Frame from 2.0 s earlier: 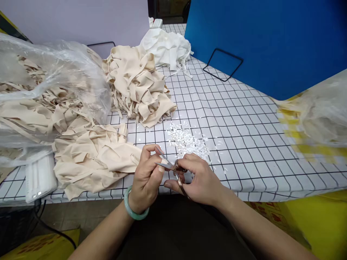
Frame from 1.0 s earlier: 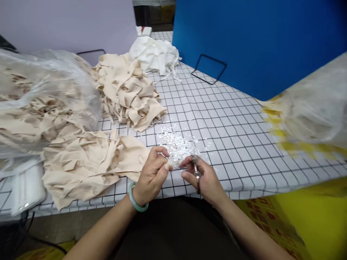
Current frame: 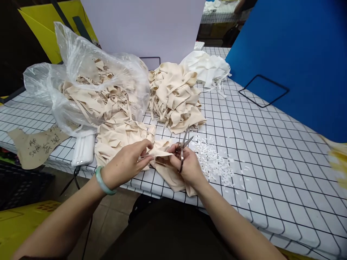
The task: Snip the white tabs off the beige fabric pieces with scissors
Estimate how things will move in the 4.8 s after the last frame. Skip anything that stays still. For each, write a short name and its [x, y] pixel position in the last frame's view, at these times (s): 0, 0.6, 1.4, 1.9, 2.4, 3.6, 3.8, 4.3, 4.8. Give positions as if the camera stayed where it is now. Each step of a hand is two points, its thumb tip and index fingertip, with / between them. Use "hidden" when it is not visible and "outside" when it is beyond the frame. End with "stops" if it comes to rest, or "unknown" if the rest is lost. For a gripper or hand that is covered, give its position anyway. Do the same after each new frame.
metal scissors: [183, 147] [179, 132] [175, 149] [189, 174] [192, 174] [228, 179] [179, 186] [193, 63] [194, 111]
beige fabric piece: [169, 168] [168, 167] [170, 180] [178, 186] [181, 185] [179, 176] [173, 175] [178, 87] [179, 102]
left hand: [154, 156]/[152, 154] [140, 151]/[146, 156] [159, 145]/[164, 155] [179, 163]/[183, 174] [180, 165]/[187, 174] [168, 171]/[163, 172] [162, 183]/[171, 173] [171, 85]/[173, 76] [200, 113]/[199, 111]
right hand: [165, 155]/[168, 152] [162, 149]/[164, 146] [157, 159]/[163, 159] [177, 184]/[195, 188] [178, 182]/[199, 189] [213, 186]/[226, 174] [181, 198]/[183, 180] [179, 78]/[183, 77] [193, 117]/[195, 115]

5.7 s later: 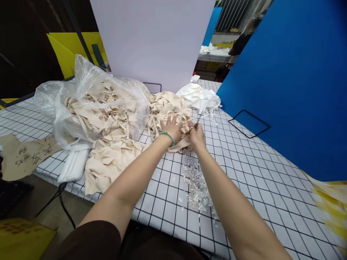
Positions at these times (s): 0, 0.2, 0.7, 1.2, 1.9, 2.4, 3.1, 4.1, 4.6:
metal scissors: [201, 129] [204, 128] [173, 169] [157, 155] [186, 168] [182, 190] [193, 208] [204, 212] [219, 209]
beige fabric piece: hidden hidden [145, 176] [147, 179] [162, 183] [163, 194] [156, 187] [167, 189] [161, 183]
left hand: [180, 132]/[181, 122] [155, 136]/[160, 136] [155, 203]/[162, 209] [144, 158]/[151, 155] [168, 180]/[171, 188] [170, 178]/[176, 188] [183, 193]/[187, 206] [200, 202]/[203, 215] [174, 159]/[170, 170]

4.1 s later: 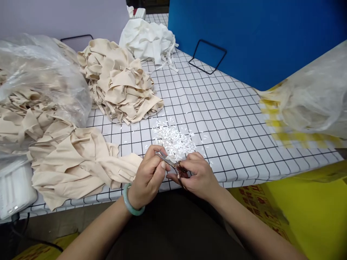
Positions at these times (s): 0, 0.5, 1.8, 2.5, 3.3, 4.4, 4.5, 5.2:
metal scissors: [175, 166] [186, 157] [133, 163] [157, 169] [160, 173] [166, 162] [142, 171] [134, 43]
beige fabric piece: [126, 168] [120, 163] [115, 173] [116, 164] [117, 164] [138, 167] [132, 165] [125, 87]
left hand: [164, 161]/[170, 171] [121, 133]/[124, 147] [109, 189]/[126, 186] [130, 166]/[143, 173] [142, 173]/[152, 179] [133, 187]/[128, 171] [127, 188]/[130, 176] [83, 101]/[88, 104]
right hand: [167, 173]/[186, 179] [170, 167]/[178, 160] [119, 180]/[128, 166] [143, 184]/[152, 174] [147, 191]/[168, 186] [154, 179]/[157, 158] [142, 183]/[139, 170] [121, 58]/[128, 55]

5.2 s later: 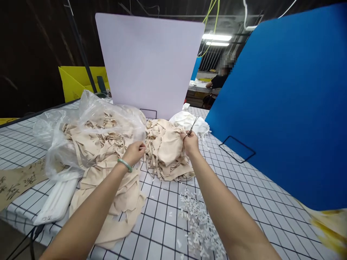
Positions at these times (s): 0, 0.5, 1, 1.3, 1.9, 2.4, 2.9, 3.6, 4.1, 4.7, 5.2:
metal scissors: [191, 130] [159, 172] [143, 178] [180, 203] [193, 245] [181, 199] [162, 216] [183, 257] outside outside outside
beige fabric piece: hidden [127, 190] [128, 196] [148, 202] [144, 222] [155, 229] [152, 236] [160, 229] [164, 232] stops
left hand: [145, 149]/[146, 151] [137, 199]/[141, 202] [128, 207]/[133, 206] [153, 220]/[152, 219] [170, 251]/[174, 259] [146, 245]/[147, 256] [162, 246]/outside [169, 244]/outside [172, 250]/outside [174, 256]/outside [191, 258]/outside
right hand: [179, 134]/[184, 133] [153, 179]/[158, 171] [136, 187]/[142, 182] [168, 206]/[175, 205] [166, 256]/[178, 253] [166, 217]/[173, 207] [148, 240]/[156, 225] outside outside outside outside

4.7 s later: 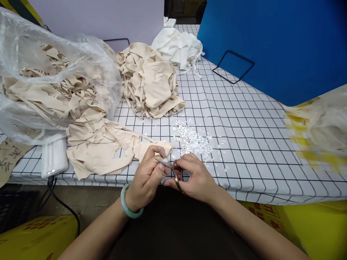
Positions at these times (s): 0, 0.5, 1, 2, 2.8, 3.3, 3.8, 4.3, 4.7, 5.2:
metal scissors: [172, 167] [185, 167] [188, 168] [224, 151] [163, 143] [174, 133] [165, 152] [172, 159] [171, 160] [171, 161]
beige fabric piece: [152, 151] [151, 152] [152, 153] [154, 153] [157, 165] [160, 163] [159, 173] [163, 178] stops
left hand: [163, 162]/[168, 175] [179, 160]/[182, 173] [183, 162]/[186, 176] [186, 171]/[183, 183] [152, 149]/[147, 151] [155, 154]/[162, 161] [148, 142]/[157, 153] [160, 153]/[166, 162] [161, 155]/[166, 164] [162, 157]/[169, 164]
right hand: [162, 181]/[179, 179] [178, 173]/[192, 179] [176, 177]/[192, 178] [204, 158]/[206, 155] [152, 146]/[159, 143] [154, 146]/[161, 138] [147, 164]/[153, 159] [161, 174]/[174, 168] [160, 176]/[177, 171] [161, 176]/[179, 173]

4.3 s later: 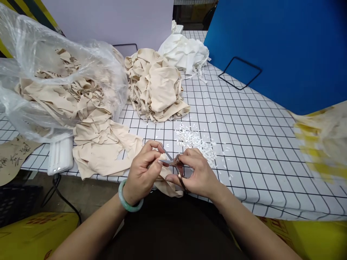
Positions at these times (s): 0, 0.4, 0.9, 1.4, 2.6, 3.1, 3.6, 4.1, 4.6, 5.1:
metal scissors: [175, 163] [174, 165] [174, 166] [188, 169] [170, 51] [143, 131] [165, 163] [160, 149] [170, 135] [168, 144]
beige fabric piece: [165, 182] [166, 183] [167, 183] [168, 183] [156, 85] stops
beige fabric piece: hidden hidden hidden hidden [121, 150] [109, 147] [135, 164] [138, 162] [144, 172] [150, 180]
left hand: [163, 157]/[169, 167] [164, 160]/[169, 169] [165, 161]/[172, 169] [181, 163]/[185, 172] [148, 77]/[149, 68] [134, 155]/[141, 153] [123, 140]/[129, 140] [137, 133]/[140, 135] [138, 164]/[138, 168] [162, 163]/[167, 171]
right hand: [163, 178]/[176, 172] [163, 180]/[179, 176] [163, 180]/[181, 178] [177, 175]/[195, 182] [158, 66]/[165, 62] [139, 137]/[140, 132] [159, 167]/[161, 164] [146, 156]/[154, 145] [156, 148]/[160, 148] [152, 156]/[156, 154]

